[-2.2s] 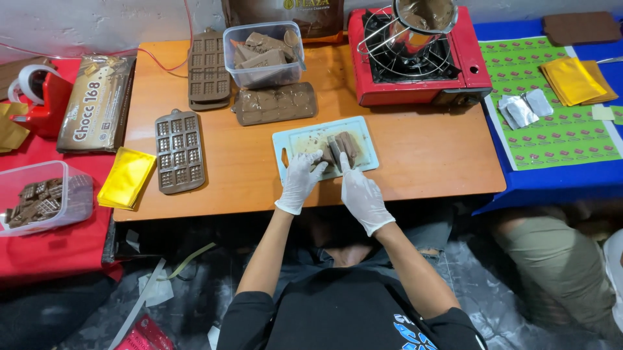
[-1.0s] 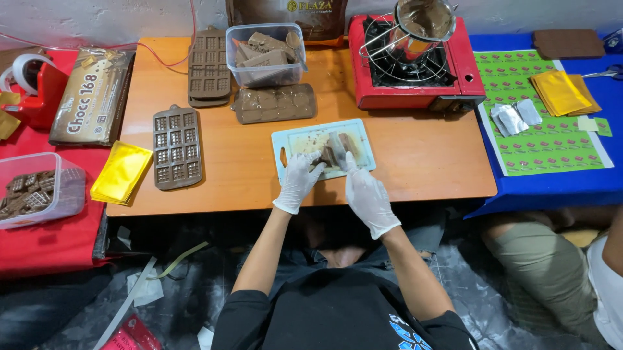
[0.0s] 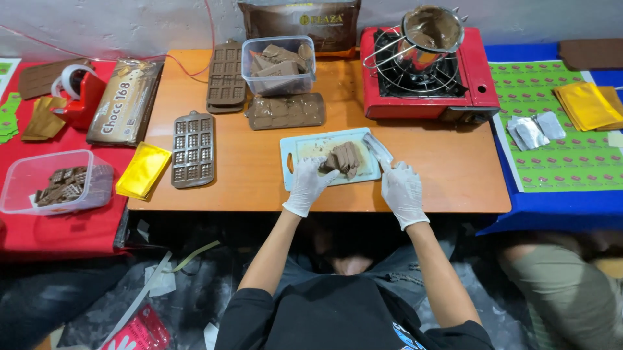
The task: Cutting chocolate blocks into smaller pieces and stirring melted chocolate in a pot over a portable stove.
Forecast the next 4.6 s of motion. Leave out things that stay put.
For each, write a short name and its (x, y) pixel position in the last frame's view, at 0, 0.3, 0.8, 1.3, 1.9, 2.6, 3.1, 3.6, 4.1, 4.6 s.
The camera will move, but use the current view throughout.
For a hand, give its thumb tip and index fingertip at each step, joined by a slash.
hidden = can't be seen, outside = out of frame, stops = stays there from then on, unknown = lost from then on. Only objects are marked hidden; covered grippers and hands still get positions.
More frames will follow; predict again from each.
white-handled knife: (383, 157) (380, 151) (377, 140) (368, 136) (377, 138) (362, 140) stops
chocolate block: (327, 166) (323, 164) (302, 123) (262, 64) (266, 64) hidden hidden hidden hidden hidden
cut chocolate strips: hidden hidden hidden hidden hidden hidden hidden hidden (355, 150) (427, 39)
left hand: (342, 173)/(327, 160) (341, 170)/(327, 157) (311, 134)/(302, 125) (273, 76)/(259, 64) (262, 73)/(257, 59) (302, 161)/(300, 149) stops
right hand: (387, 174)/(382, 161) (386, 172)/(385, 161) (386, 171)/(385, 154) (387, 170)/(386, 153) (387, 171)/(387, 154) (350, 160)/(360, 157) (340, 163)/(347, 156) (338, 168)/(343, 162) (340, 158)/(348, 153) (430, 54)/(432, 48)

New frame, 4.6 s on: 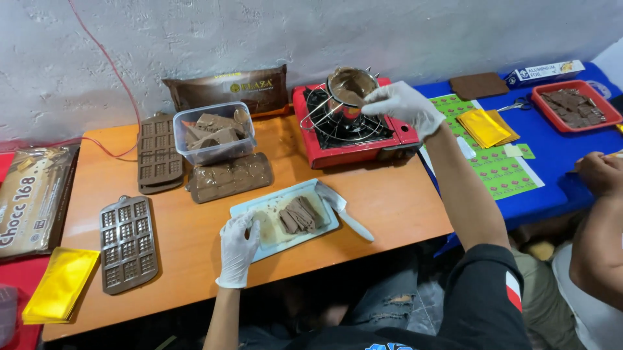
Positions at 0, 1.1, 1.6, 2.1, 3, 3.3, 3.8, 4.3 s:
right hand: (362, 113)/(362, 106) (308, 217)/(317, 212) (297, 220)/(309, 214) (298, 218)/(309, 209) (310, 208)/(313, 204) (313, 210)/(318, 202) (313, 215)/(316, 204) (310, 218)/(315, 211)

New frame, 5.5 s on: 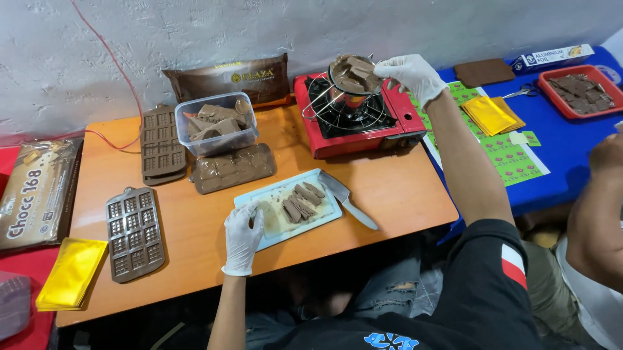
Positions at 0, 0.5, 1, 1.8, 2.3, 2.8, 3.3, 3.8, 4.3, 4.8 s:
cut chocolate strips: hidden hidden hidden hidden (313, 192) (331, 150) (359, 64) (357, 74) (355, 84) (355, 84)
right hand: (374, 72)/(375, 76) (363, 93)/(360, 97) (309, 202)/(320, 190) (310, 202)/(314, 195) (307, 204)/(312, 195) (339, 163)/(339, 158) (369, 74)/(368, 69) (341, 96)/(337, 91) (305, 219)/(304, 198) (300, 219)/(301, 197)

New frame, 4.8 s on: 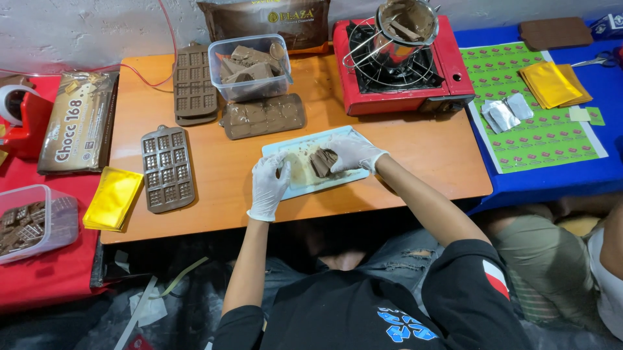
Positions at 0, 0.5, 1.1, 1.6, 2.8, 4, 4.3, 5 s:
pinch of chocolate pieces: hidden hidden (322, 158) (327, 153) (402, 26) hidden hidden hidden
pinch of chocolate pieces: hidden hidden hidden hidden hidden (335, 149) (325, 153) (343, 140)
right hand: (325, 175)/(329, 153) (326, 168)/(327, 153) (324, 169)/(328, 167) (327, 158)/(328, 160) (404, 46)/(402, 36) (330, 161)/(335, 149) (324, 164)/(329, 155) (336, 147)/(336, 141)

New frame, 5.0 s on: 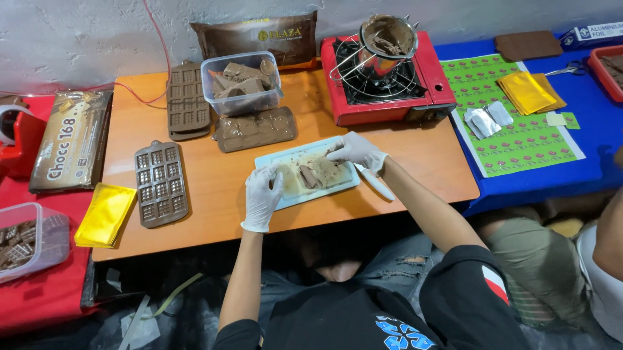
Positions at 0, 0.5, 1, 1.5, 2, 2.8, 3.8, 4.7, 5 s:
pinch of chocolate pieces: (333, 151) (393, 31) hidden hidden hidden hidden hidden hidden hidden
small chocolate strip: hidden hidden hidden hidden (309, 170) (361, 119) hidden hidden hidden
right hand: (326, 158)/(325, 152) (392, 38)/(388, 36) (398, 18)/(392, 11) (323, 160)/(323, 153) (310, 178)/(314, 179) (366, 129)/(364, 127) (333, 130)/(330, 123) (308, 184)/(310, 179) (308, 186)/(307, 181)

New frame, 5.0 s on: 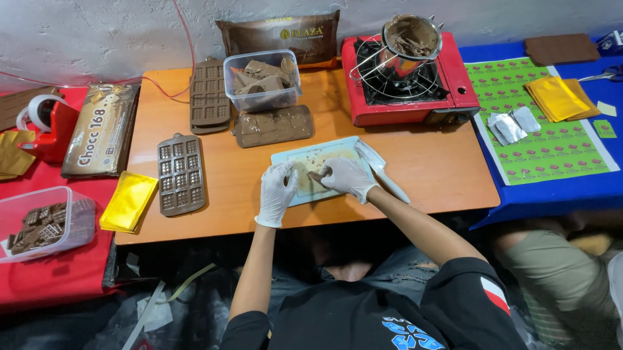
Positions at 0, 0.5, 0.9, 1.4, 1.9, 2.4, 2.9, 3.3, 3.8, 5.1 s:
small chocolate strip: (317, 177) (342, 148) (413, 46) hidden hidden hidden hidden hidden hidden hidden
pinch of chocolate shavings: hidden hidden hidden hidden hidden (330, 168) (330, 172) (326, 173) (347, 148) hidden
right hand: (323, 183)/(322, 178) (348, 157)/(346, 150) (419, 60)/(418, 56) (428, 24)/(426, 20) (334, 170)/(326, 164) (327, 166)/(318, 164) (328, 173)/(323, 170) (324, 173)/(320, 171) (341, 149)/(342, 141) (337, 161)/(333, 153)

